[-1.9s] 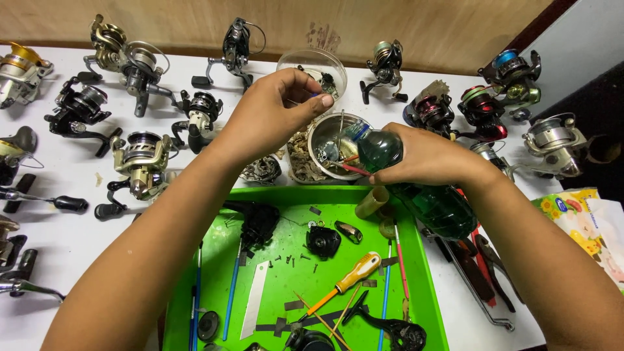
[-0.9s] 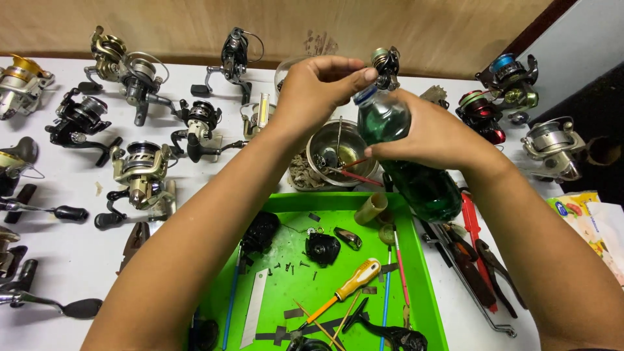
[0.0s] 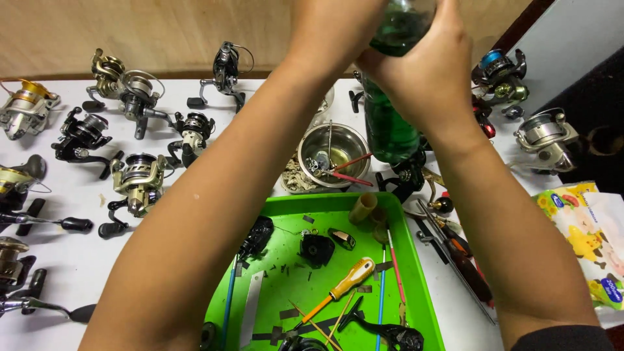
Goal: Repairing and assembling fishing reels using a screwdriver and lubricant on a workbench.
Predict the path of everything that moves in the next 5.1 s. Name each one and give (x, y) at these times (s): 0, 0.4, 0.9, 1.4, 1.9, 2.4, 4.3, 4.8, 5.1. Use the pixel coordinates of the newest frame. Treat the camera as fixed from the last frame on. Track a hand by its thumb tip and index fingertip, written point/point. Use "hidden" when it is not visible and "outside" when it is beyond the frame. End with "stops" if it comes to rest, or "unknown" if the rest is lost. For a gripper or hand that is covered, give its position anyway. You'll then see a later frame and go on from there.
plastic bottle of green liquid: (396, 78) (392, 95) (391, 95) (388, 86) (344, 98) (387, 69) (382, 86) stops
left hand: (390, 1)/(369, 10) outside outside outside outside outside (207, 206)/(192, 208) (205, 202)/(195, 203) (232, 216)/(224, 197)
right hand: (352, 46)/outside (368, 69)/(403, 17) (363, 86)/(400, 32) (357, 81)/(385, 26) (309, 94)/(331, 47) (368, 51)/(397, 12) (407, 117)/(415, 115) (373, 143)/(372, 139) (369, 159)/(373, 158)

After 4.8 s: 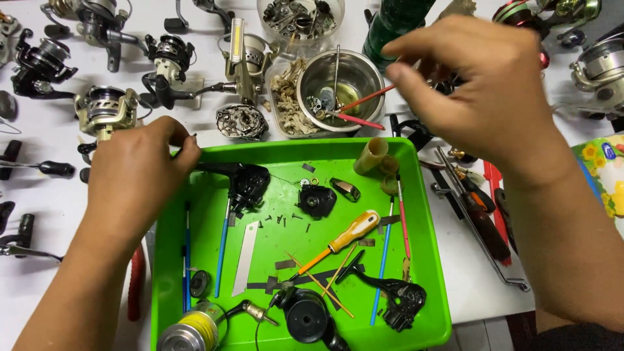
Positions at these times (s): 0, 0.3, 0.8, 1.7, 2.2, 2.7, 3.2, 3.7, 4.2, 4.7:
black reel body with foot: (244, 182) (245, 183) (255, 186) (282, 49) (310, 22) (311, 63) (314, 66) (311, 65) stops
pink-red handled brush: (357, 121) (357, 121) (357, 121) (344, 117) (372, 66) (355, 73) (358, 75) (365, 63) (363, 51) (357, 55)
thin orange-red brush: (367, 98) (363, 98) (362, 95) (343, 44) stops
left hand: (189, 143)/(178, 144) (216, 160)/(206, 137) (232, 174)/(230, 129) (249, 14)/(249, 2) outside (287, 27)/(282, 15) (288, 30)/(286, 19) (285, 27)/(285, 29) (280, 29)/(280, 30) (278, 33)/(277, 33)
right hand: (390, 64)/(389, 58) (384, 92)/(389, 91) (387, 87)/(380, 93) (354, 119)/(376, 122) (375, 71)/(375, 65) (352, 82)/(350, 74) (355, 79)/(351, 71) (361, 69)/(358, 64) (357, 50)/(352, 49) (351, 57)/(343, 55)

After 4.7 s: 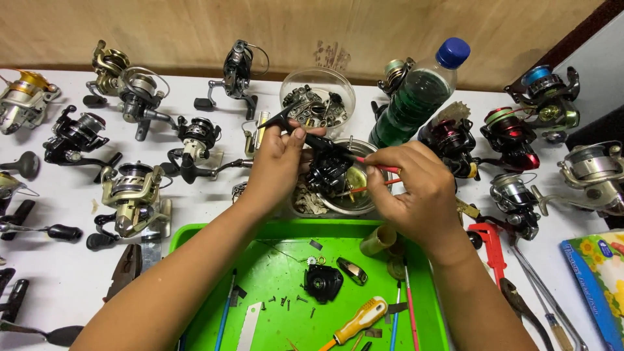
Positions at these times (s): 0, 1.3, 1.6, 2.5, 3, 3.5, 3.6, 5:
black reel body with foot: (326, 162) (331, 158) (333, 156) (336, 162) (337, 163) (338, 163) (337, 163) (338, 155)
pink-red handled brush: (375, 165) (372, 164) (393, 160) (377, 164) (375, 169) (379, 173) (374, 167) (374, 169)
left hand: (300, 129)/(299, 128) (306, 133)/(303, 129) (304, 132)/(302, 129) (307, 136)/(308, 135) (308, 137)/(309, 136) (311, 139)/(310, 137) (310, 139)/(310, 137) (306, 136)/(304, 133)
right hand: (370, 166)/(363, 164) (372, 170)/(370, 164) (388, 165)/(386, 161) (373, 168)/(365, 165) (374, 172)/(364, 168) (372, 173)/(363, 170) (372, 170)/(364, 167) (379, 174)/(373, 169)

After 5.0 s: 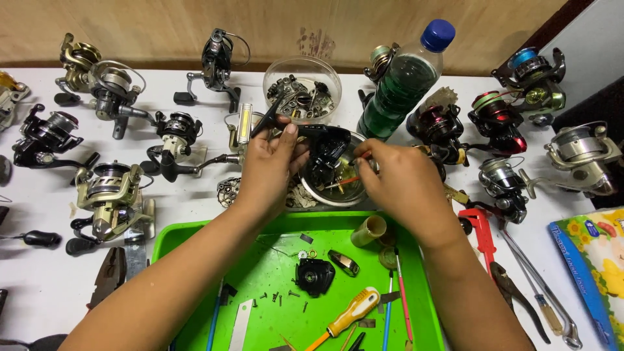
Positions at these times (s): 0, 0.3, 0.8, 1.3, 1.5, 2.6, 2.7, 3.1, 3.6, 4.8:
pink-red handled brush: (361, 159) (381, 150) (379, 147) (376, 147) (366, 155) (382, 148) (377, 155) (370, 157) (376, 153) (363, 160)
right hand: (366, 164)/(360, 159) (377, 158)/(371, 151) (372, 152)/(365, 146) (371, 153)/(361, 147) (360, 160)/(350, 153) (374, 153)/(368, 151) (370, 158)/(365, 156) (364, 159)/(357, 156) (370, 156)/(365, 155) (360, 166)/(350, 159)

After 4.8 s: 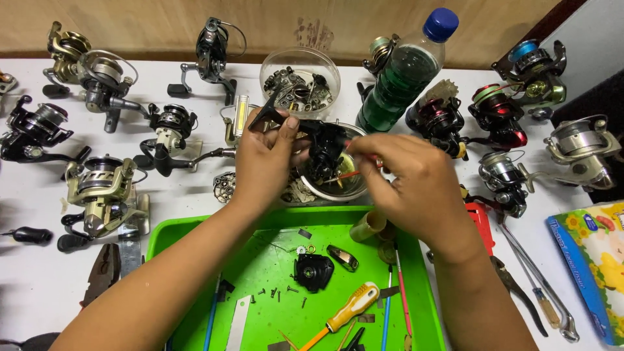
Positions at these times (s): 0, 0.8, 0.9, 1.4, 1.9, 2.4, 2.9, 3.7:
pink-red handled brush: (365, 151) (365, 147) (371, 144) (378, 140) (369, 145) (376, 142) (372, 150) (376, 146)
left hand: (297, 120)/(297, 121) (297, 122)/(295, 122) (297, 121)/(299, 126) (295, 120)/(291, 122) (289, 117)/(289, 124) (290, 117)/(290, 119) (293, 118)/(309, 118) (297, 119)/(315, 113)
right hand: (362, 157)/(351, 151) (362, 153)/(352, 148) (368, 150)/(357, 143) (370, 143)/(363, 138) (364, 148)/(353, 145) (373, 146)/(363, 141) (369, 153)/(358, 148) (367, 149)/(361, 145)

